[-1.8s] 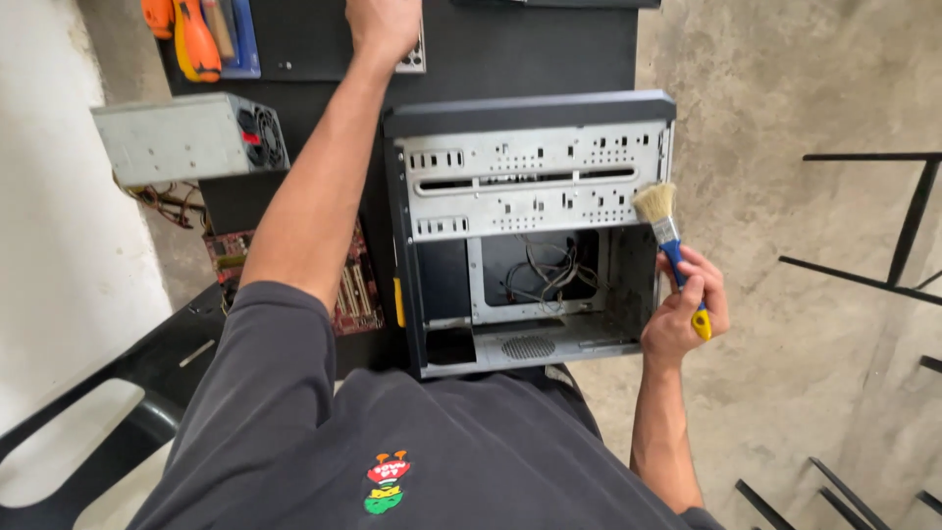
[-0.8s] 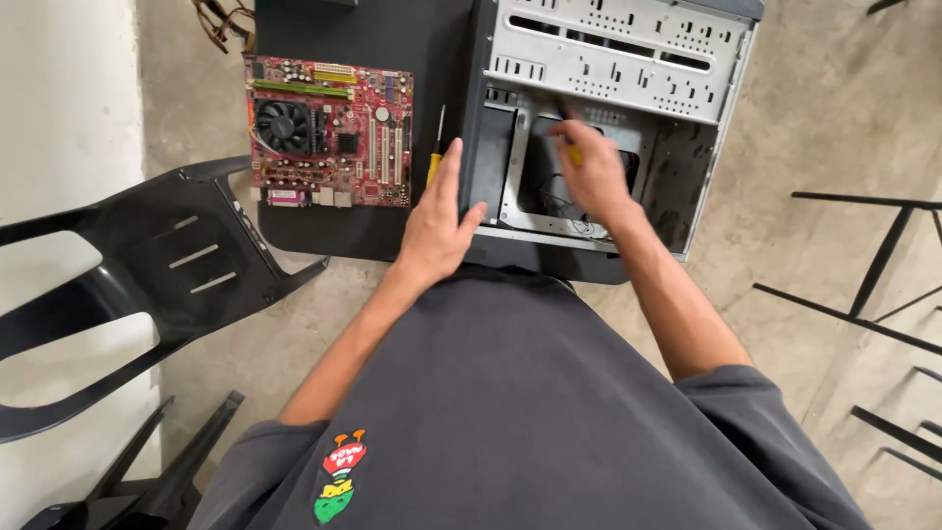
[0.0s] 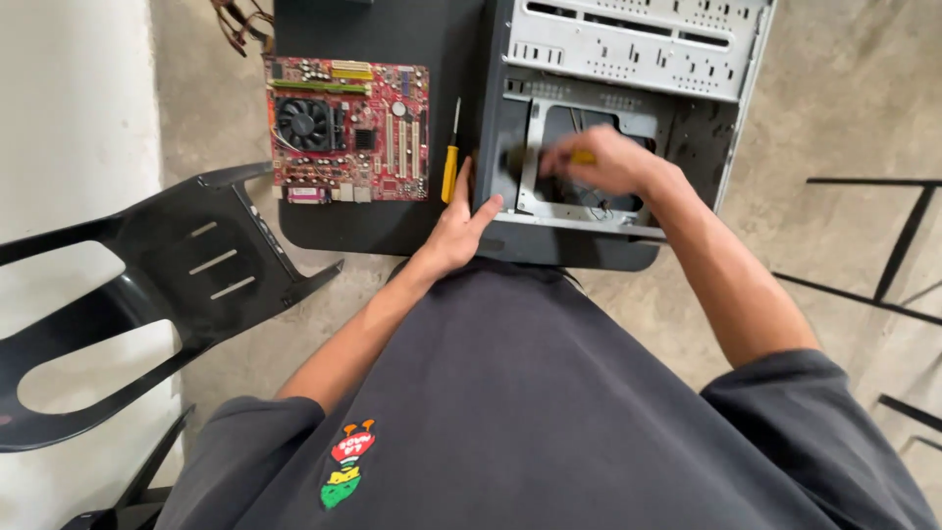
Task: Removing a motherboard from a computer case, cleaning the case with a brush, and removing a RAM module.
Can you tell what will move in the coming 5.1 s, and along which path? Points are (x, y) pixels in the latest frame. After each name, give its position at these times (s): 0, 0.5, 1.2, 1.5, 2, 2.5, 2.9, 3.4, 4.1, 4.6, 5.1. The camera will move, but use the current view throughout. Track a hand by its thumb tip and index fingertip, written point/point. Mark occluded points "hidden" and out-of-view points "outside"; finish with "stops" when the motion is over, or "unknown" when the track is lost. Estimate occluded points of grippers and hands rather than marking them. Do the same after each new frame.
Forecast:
paintbrush with blue and yellow handle: (551, 158) (621, 148) (717, 138) (859, 163) (588, 225) (547, 216) stops
open computer case: (618, 110) (619, 107) (648, 103) (677, 97) (681, 89) (668, 118) stops
red motherboard with cooling fan: (350, 131) (350, 131) (350, 131) (350, 131) (350, 131) (350, 131) (339, 132) (328, 147) (331, 162) stops
yellow-handled screwdriver: (452, 155) (452, 155) (452, 155) (452, 155) (452, 155) (452, 155) (422, 145) (301, 148) stops
left hand: (499, 194)/(467, 154) (503, 187)/(474, 148) (543, 169)/(510, 131) (579, 161)/(542, 124) (561, 189)/(525, 158) (273, 183)/(282, 187) (266, 149)/(264, 136) (243, 167)/(252, 149) (262, 115)/(263, 120) (267, 124)/(271, 124) (267, 124)/(272, 124)
right hand: (561, 172)/(547, 172) (625, 148)/(613, 155) (729, 153)/(708, 152) (888, 178)/(901, 174) (612, 236)/(615, 224) (493, 235)/(511, 239) (445, 171)/(453, 151) (400, 176)/(407, 171) (353, 121)/(358, 129) (353, 119)/(359, 125) (366, 128)/(369, 141)

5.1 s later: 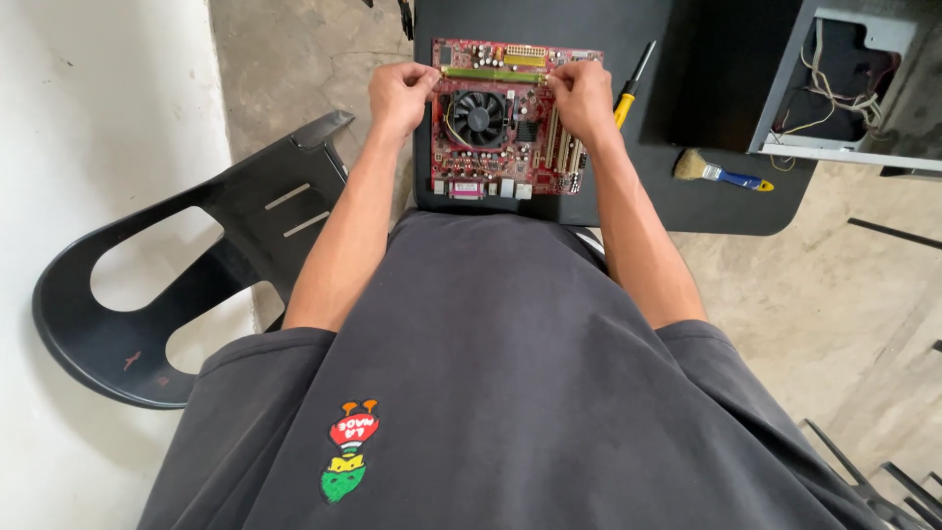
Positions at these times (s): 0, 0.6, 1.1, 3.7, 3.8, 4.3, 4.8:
left hand: (436, 74)/(438, 75) (435, 59)/(445, 67) (448, 74)/(448, 73) (389, 248)/(392, 249) (386, 235)/(388, 231) (446, 104)/(445, 95) (451, 105)/(455, 96)
right hand: (550, 76)/(550, 92) (552, 76)/(549, 90) (551, 78)/(547, 77) outside outside (559, 75)/(552, 68) (600, 141)/(598, 137)

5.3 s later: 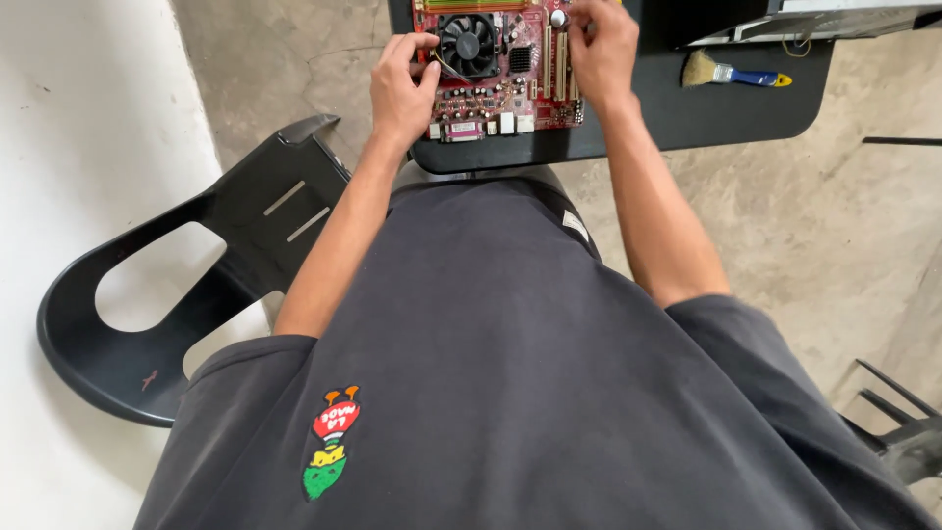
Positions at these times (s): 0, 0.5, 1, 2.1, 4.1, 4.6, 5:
left hand: (435, 63)/(438, 44) (436, 69)/(439, 43) (432, 74)/(438, 46) (433, 76)/(439, 46) (404, 261)/(407, 265) (374, 102)/(367, 97) (435, 74)/(425, 59)
right hand: (580, 21)/(569, 13) (561, 7)/(583, 13) stops

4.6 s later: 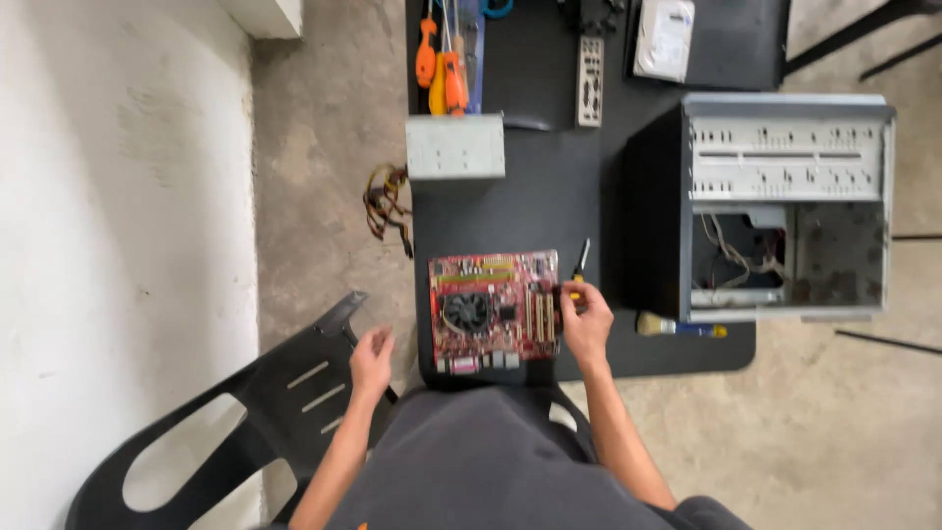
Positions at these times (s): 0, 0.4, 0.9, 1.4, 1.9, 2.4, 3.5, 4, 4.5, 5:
yellow-handled screwdriver: (580, 271) (580, 271) (580, 271) (580, 271) (580, 271) (580, 271) (580, 271) (580, 271) (580, 271) (600, 279)
left hand: (394, 339)/(390, 332) (444, 323)/(437, 309) (446, 322)/(436, 307) (444, 322)/(440, 306) (442, 313)/(444, 298) (436, 298)/(440, 304) (435, 296)/(414, 272) (474, 329)/(470, 289) (472, 331)/(467, 289) (483, 330)/(469, 280)
right hand: (564, 293)/(565, 283) (547, 313)/(554, 293) (545, 348)/(555, 324) (506, 318)/(502, 306) (495, 313)/(491, 297) (504, 309)/(492, 299) (501, 296)/(499, 280) (509, 312)/(501, 319) (527, 305)/(524, 305) (600, 285)/(603, 285)

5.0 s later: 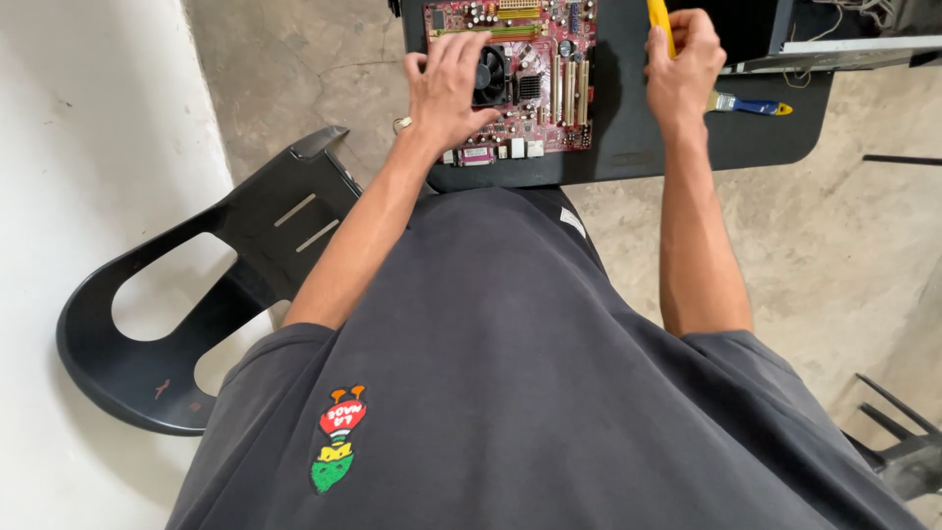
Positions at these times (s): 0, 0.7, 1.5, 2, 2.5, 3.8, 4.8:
yellow-handled screwdriver: (659, 21) (552, 35) (552, 38) (551, 34) (551, 35) (524, 53) (536, 45)
left hand: (502, 114)/(483, 38) (503, 111)/(498, 41) (505, 113)/(499, 40) (504, 113)/(499, 42) (504, 115)/(500, 44) (501, 107)/(496, 44) (522, 112)/(503, 53)
right hand: (659, 29)/(664, 29) (549, 39)/(566, 20) (552, 44)/(565, 36) (548, 43)/(560, 31) (549, 39)/(561, 24) (509, 39)/(566, 37) (531, 30)/(564, 32)

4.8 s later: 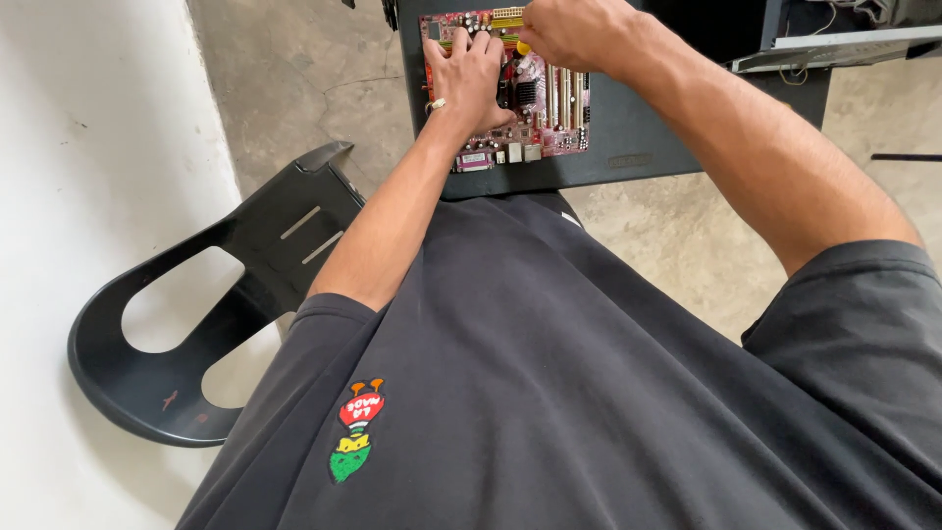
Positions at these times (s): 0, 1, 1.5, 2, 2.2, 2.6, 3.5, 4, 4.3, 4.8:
yellow-handled screwdriver: (523, 47) (514, 50) (512, 52) (509, 45) (507, 42) (515, 24) (517, 47) (504, 50) (505, 40) (510, 47)
left hand: (513, 114)/(491, 57) (521, 101)/(518, 49) (521, 59)/(519, 46) (507, 48)/(496, 49) (514, 54)/(502, 53) (510, 46)/(510, 55) (514, 53)/(518, 41) (520, 60)/(505, 41) (516, 49)/(502, 42) (513, 66)/(507, 57)
right hand: (516, 32)/(550, 33) (526, 46)/(521, 40) (516, 46)/(516, 31) (523, 40)/(536, 46) (502, 71)/(522, 16) (505, 24)/(531, 16) (519, 51)/(519, 27) (514, 31)/(533, 27) (505, 16)/(530, 10) (502, 57)/(514, 24)

